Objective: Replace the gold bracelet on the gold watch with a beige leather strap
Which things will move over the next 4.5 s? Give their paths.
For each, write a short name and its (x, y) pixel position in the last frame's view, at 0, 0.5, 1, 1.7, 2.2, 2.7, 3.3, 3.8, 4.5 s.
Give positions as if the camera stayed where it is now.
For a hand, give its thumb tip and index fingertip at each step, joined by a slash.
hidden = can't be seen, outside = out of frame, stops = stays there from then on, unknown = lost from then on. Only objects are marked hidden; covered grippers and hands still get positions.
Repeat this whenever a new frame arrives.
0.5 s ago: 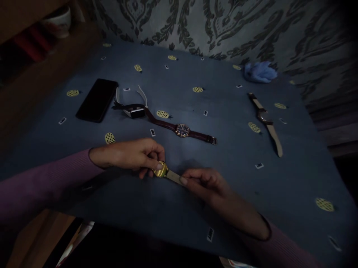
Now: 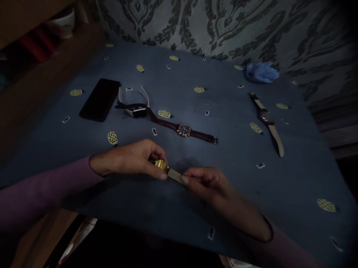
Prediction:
gold watch with gold bracelet: (161, 165) (160, 167) (159, 170) (157, 174) (157, 174) (156, 176) (154, 170) (154, 169) (152, 166)
loose beige leather strap: (175, 176) (176, 180) (175, 183) (169, 184) (169, 184) (167, 185) (165, 180) (165, 179) (163, 174)
left hand: (169, 179)/(166, 174) (173, 185)/(163, 179) (174, 189)/(160, 183) (169, 191)/(158, 189) (171, 192)/(161, 189) (170, 197)/(163, 187) (167, 188)/(159, 181) (167, 184)/(162, 180) (166, 178)/(159, 176)
right hand: (176, 178)/(188, 193) (178, 181)/(191, 199) (177, 187)/(195, 206) (169, 184)/(187, 202) (167, 185)/(188, 203) (167, 183)/(185, 202) (164, 180)/(181, 197) (163, 179)/(183, 194) (161, 175)/(175, 192)

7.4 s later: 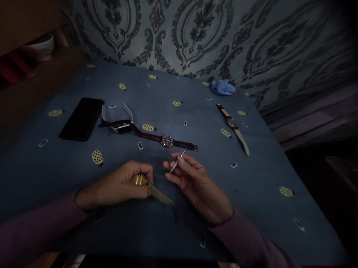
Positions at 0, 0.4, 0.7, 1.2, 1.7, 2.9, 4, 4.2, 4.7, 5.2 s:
thin metal spring bar tool: (177, 162) (176, 165) (174, 169) (173, 170) (176, 181) (165, 172) (167, 177) (166, 177) (164, 184) (163, 184)
left hand: (151, 195)/(147, 190) (154, 195)/(147, 190) (152, 193)/(148, 189) (152, 195)/(147, 191) (151, 193)/(147, 189) (150, 189)/(147, 186) stops
right hand: (176, 158)/(172, 157) (174, 162)/(168, 158) (174, 163)/(167, 157) (173, 166)/(165, 159) (172, 170)/(175, 160) (167, 171)/(163, 167) (166, 173)/(161, 179) (163, 176)/(158, 179) (162, 182)/(154, 180) (161, 183)/(153, 181)

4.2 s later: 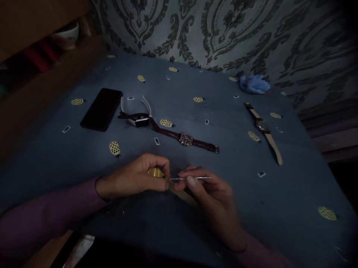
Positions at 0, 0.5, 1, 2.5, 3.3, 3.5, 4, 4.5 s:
loose beige leather strap: (183, 195) (179, 193) (179, 193) (177, 193) (175, 191) stops
thin metal spring bar tool: (190, 178) (189, 184) (187, 184) (187, 185) (180, 183) stops
right hand: (186, 176)/(181, 178) (184, 182)/(178, 179) (183, 183)/(177, 180) (178, 182)/(178, 189) (174, 181)/(188, 198) (175, 181)/(188, 196) (176, 184)/(186, 201) (175, 183)/(183, 197)

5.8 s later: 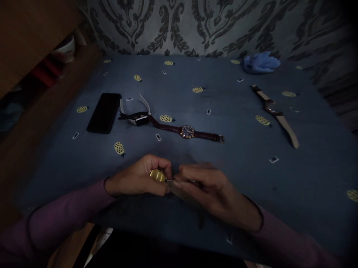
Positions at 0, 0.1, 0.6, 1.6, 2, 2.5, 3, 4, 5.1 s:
loose beige leather strap: (177, 191) (176, 191) (174, 186) (174, 188) (174, 189) (174, 194) (176, 196) hidden (180, 182)
thin metal spring bar tool: (182, 181) (182, 180) (181, 180) (183, 181) (183, 183) (183, 187) (183, 186) (186, 177) (190, 175)
left hand: (171, 192)/(167, 185) (170, 192)/(167, 185) (168, 189)/(164, 182) (170, 192)/(165, 179) (172, 193)/(164, 180) (178, 203)/(164, 184) (179, 203)/(164, 186) (172, 194)/(170, 176) (176, 184)/(171, 174)
right hand: (175, 181)/(194, 196) (175, 180)/(193, 196) (174, 178)/(193, 195) (173, 180)/(189, 198) (173, 181)/(191, 198) (171, 186)/(190, 203) (172, 185)/(191, 203) (175, 176)/(185, 189) (178, 175)/(189, 190)

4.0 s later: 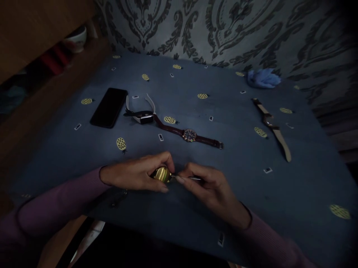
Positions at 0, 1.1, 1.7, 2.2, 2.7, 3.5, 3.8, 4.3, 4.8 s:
gold watch with gold bracelet: (162, 175) (165, 172) (165, 170) (165, 169) (160, 149) (137, 127) (129, 126) (126, 130) (128, 131)
thin metal spring bar tool: (187, 177) (191, 176) (191, 175) (191, 175) (181, 184) (157, 199) (135, 214) (143, 200) (142, 206)
left hand: (173, 193)/(171, 176) (177, 184)/(172, 173) (177, 182)/(172, 172) (178, 177)/(173, 169) (171, 156)/(168, 152) (150, 125)/(153, 127) (144, 124)/(144, 127) (144, 128)/(143, 129) (145, 129)/(144, 130)
right hand: (176, 176)/(184, 189) (179, 175)/(188, 190) (179, 173)/(188, 188) (181, 173)/(191, 188) (174, 182)/(187, 197) (157, 200)/(155, 204) (132, 215)/(133, 220) (143, 204)/(145, 207) (144, 205)/(144, 205)

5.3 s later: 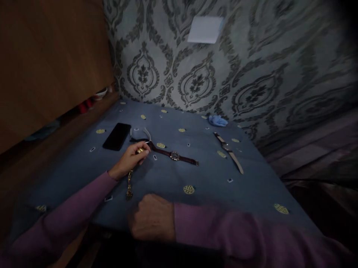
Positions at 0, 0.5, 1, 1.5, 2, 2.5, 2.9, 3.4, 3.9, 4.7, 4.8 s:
gold watch with gold bracelet: (140, 151) hidden hidden hidden hidden hidden hidden hidden (165, 152) stops
thin metal spring bar tool: (150, 207) (158, 201) (189, 160) (187, 151) (188, 151) (188, 151) (187, 151) (188, 152) hidden hidden hidden
dark-dial watch with reddish-brown strap: (175, 156) (178, 156) (168, 127) (164, 127) stops
small watch with black strap: (140, 140) (140, 140) (140, 138) (140, 135) (143, 127) (144, 117) (140, 124) (143, 123) stops
left hand: (150, 149)/(149, 152) (178, 160)/(175, 155) (171, 130)/(168, 125) (144, 135)/(142, 133) (142, 126)/(138, 131) (143, 119)/(142, 118) (146, 120)/(144, 118) (148, 135)/(148, 133) (168, 156)/(167, 157) (166, 159)/(165, 159) (167, 159)/(165, 158)
right hand: (139, 225)/(143, 229) (160, 206)/(160, 206) (186, 159)/(186, 164) (185, 150)/(183, 154) (185, 150)/(184, 154) (185, 150)/(184, 154) (186, 150)/(183, 154) (185, 152)/(183, 154) (192, 230)/(189, 252) (145, 247)/(146, 234) (148, 263)/(149, 263)

